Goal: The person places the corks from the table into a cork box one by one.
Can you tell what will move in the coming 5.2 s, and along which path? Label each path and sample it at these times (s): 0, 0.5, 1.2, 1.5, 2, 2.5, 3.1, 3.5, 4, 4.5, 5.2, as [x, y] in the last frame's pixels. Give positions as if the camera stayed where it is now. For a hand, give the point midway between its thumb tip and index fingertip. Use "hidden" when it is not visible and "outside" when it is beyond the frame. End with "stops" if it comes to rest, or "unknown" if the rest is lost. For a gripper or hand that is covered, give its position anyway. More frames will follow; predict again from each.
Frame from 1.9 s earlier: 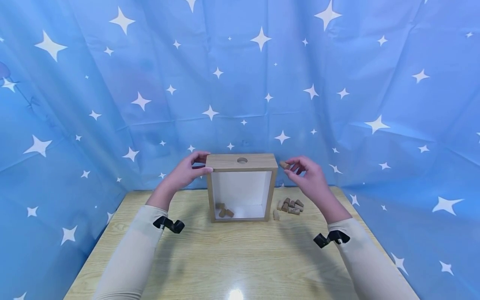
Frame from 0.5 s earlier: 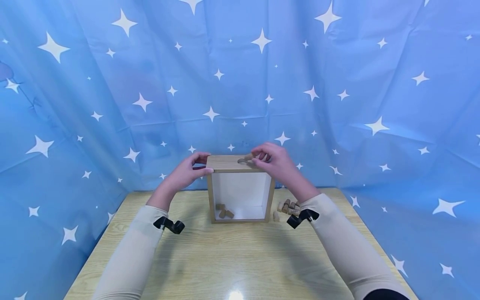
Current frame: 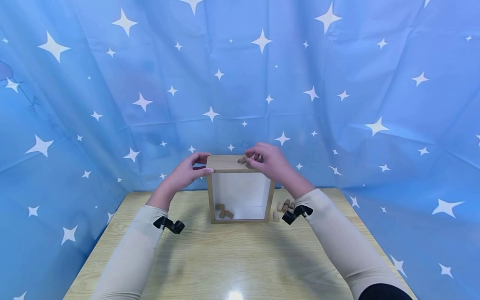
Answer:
brown wine cork: [242, 160] [240, 180] [236, 208] stops
light tan wine cork: [276, 217] [276, 217] [276, 217] [276, 217] [276, 217] [276, 217] [276, 217] [275, 215] [277, 215] [280, 215] [285, 193]
right hand: [252, 158] [252, 159] [277, 168] [288, 174] [291, 196] [285, 209] [280, 215] [278, 216] [279, 217] [283, 216] [288, 195]

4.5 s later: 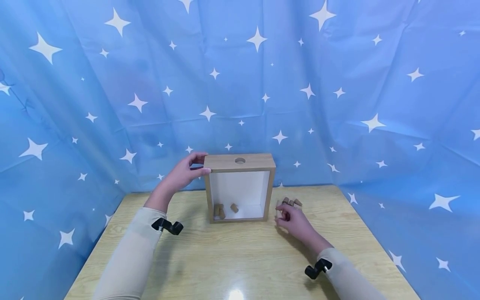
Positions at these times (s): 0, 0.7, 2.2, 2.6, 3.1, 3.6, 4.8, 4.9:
light tan wine cork: [278, 213] [283, 192] [281, 161] [270, 156] [253, 156] [244, 158] [253, 205] [253, 205]
right hand: [281, 215] [286, 193] [288, 164] [278, 159] [262, 159] [252, 157] [259, 162] [264, 161]

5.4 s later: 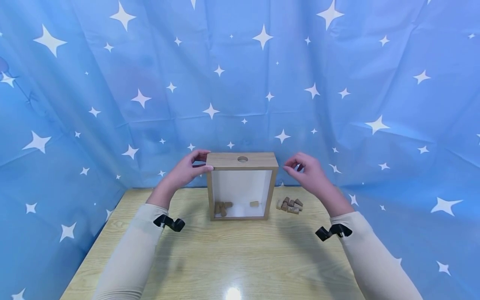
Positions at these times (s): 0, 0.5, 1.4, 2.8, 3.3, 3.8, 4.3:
pale printed wine cork: [293, 210] [293, 210] [293, 209] [295, 209] [295, 205] [293, 198] [296, 180]
right hand: [291, 168] [300, 188] [301, 208] [303, 211] [302, 207] [300, 199] [303, 183]

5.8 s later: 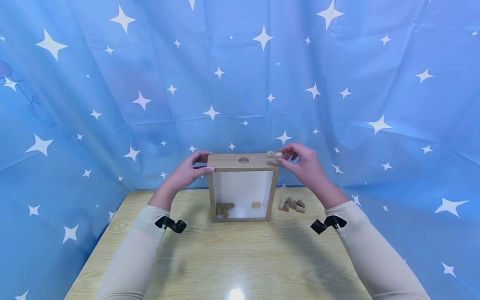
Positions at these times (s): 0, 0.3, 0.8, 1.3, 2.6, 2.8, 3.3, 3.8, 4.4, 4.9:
pale printed wine cork: [275, 155] [268, 154] [258, 153] [247, 156] hidden hidden [234, 214] stops
right hand: [285, 156] [278, 155] [266, 152] [256, 152] [252, 157] [258, 157] [286, 161] [302, 175] [311, 188] [310, 197]

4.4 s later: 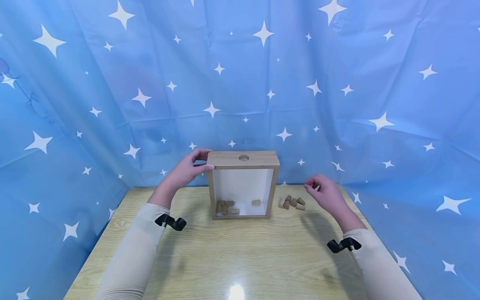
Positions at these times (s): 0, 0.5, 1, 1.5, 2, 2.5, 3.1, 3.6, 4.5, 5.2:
light tan wine cork: [301, 207] [301, 207] [301, 207] [301, 207] [301, 207] [301, 207] [301, 197] [299, 191] [297, 175] [291, 163]
right hand: [311, 186] [311, 195] [307, 202] [306, 205] [305, 207] [306, 207] [306, 198] [305, 192] [301, 176] [299, 162]

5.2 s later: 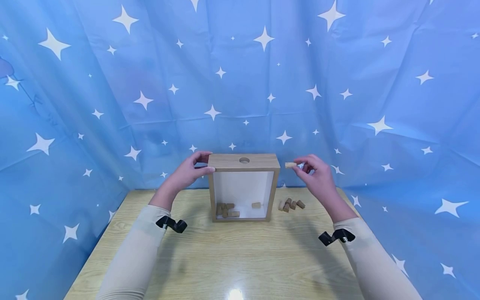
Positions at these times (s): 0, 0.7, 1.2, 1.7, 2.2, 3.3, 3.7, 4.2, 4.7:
light tan wine cork: [291, 165] [277, 154] [260, 152] [248, 155] [244, 160] [241, 205] stops
right hand: [299, 165] [286, 151] [268, 150] [257, 152] [251, 156] [265, 157] [288, 160] [303, 175] [308, 190]

